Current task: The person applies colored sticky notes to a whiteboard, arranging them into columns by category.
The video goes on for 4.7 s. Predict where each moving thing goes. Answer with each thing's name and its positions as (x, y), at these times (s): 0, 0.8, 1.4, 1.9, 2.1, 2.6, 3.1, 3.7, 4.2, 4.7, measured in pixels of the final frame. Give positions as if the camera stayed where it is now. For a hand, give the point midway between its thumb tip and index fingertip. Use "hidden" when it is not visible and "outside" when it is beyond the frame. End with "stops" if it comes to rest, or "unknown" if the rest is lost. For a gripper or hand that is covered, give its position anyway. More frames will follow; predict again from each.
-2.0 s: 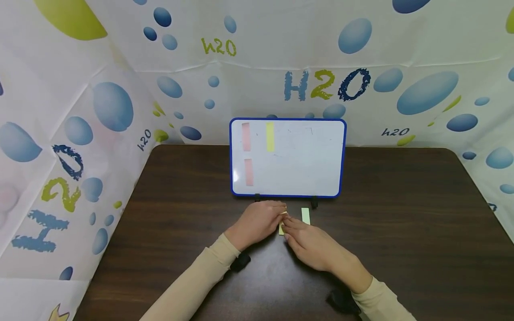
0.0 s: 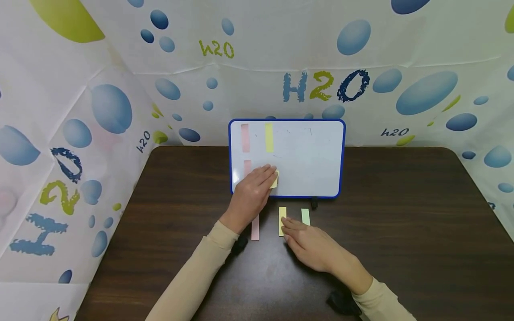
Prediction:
yellow sticky note: (275, 180) (271, 170) (270, 170) (271, 172) stops
left hand: (269, 179) (265, 167) (264, 168) (265, 171) (265, 173) (267, 174) stops

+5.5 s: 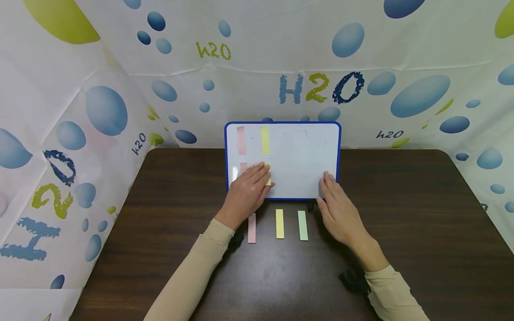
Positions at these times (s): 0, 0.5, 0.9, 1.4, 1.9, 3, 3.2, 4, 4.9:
left hand: (266, 179) (266, 184) (265, 186) (264, 187) (264, 187) (268, 190) (272, 194) (290, 221) (298, 228)

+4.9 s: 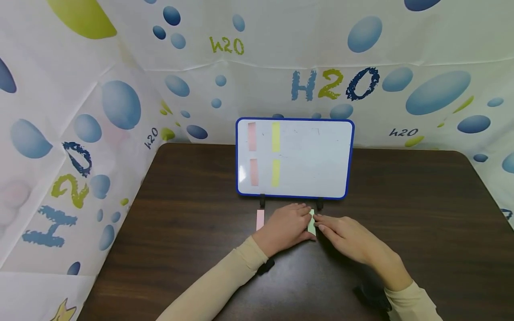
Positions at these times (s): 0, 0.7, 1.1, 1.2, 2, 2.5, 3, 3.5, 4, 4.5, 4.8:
light green sticky note: (312, 223) (312, 222) (312, 221) (313, 219) (313, 218) (313, 217) (313, 214) (312, 210) (310, 204) stops
left hand: (307, 226) (305, 225) (309, 224) (308, 223) (305, 218) (306, 218) (306, 212) (304, 208) (303, 203) stops

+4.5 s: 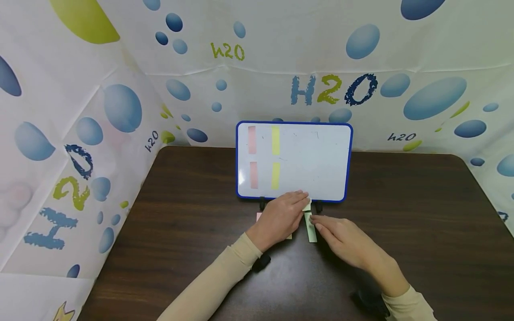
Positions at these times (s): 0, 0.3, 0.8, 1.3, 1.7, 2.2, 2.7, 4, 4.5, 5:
light green sticky note: (308, 205) (307, 204) (302, 195) (298, 185) (297, 177) (298, 165) (300, 153) (303, 142) (304, 143) (303, 146)
left hand: (300, 204) (300, 203) (295, 194) (290, 183) (291, 174) (291, 163) (293, 148) (294, 137) (296, 141) (298, 147)
right hand: (307, 220) (310, 215) (321, 201) (324, 196) stops

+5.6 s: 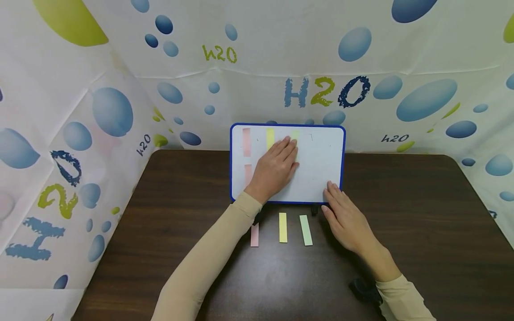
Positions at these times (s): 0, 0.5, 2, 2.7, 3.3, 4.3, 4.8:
left hand: (292, 155) (290, 160) (290, 168) (295, 188) (298, 209) (302, 234) (300, 233)
right hand: (318, 199) (317, 200) (318, 199) (316, 202) (310, 215) (303, 229) (306, 229)

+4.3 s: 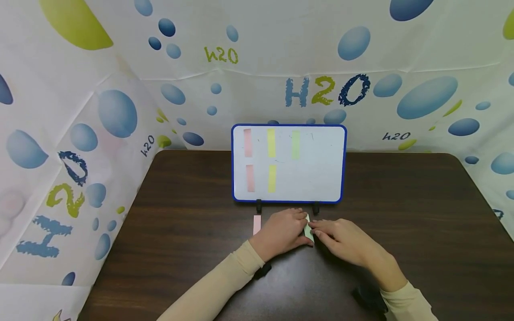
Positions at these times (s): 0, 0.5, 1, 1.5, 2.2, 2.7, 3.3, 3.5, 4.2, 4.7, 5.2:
light green sticky note: (308, 228) (309, 227) (309, 227) (310, 226) (308, 222) (308, 222) (307, 221) (307, 219) (303, 203) (298, 192) (294, 178)
left hand: (304, 233) (301, 231) (305, 233) (300, 230) (300, 223) (300, 223) (301, 221) (300, 219) (296, 202) (290, 191) (288, 177)

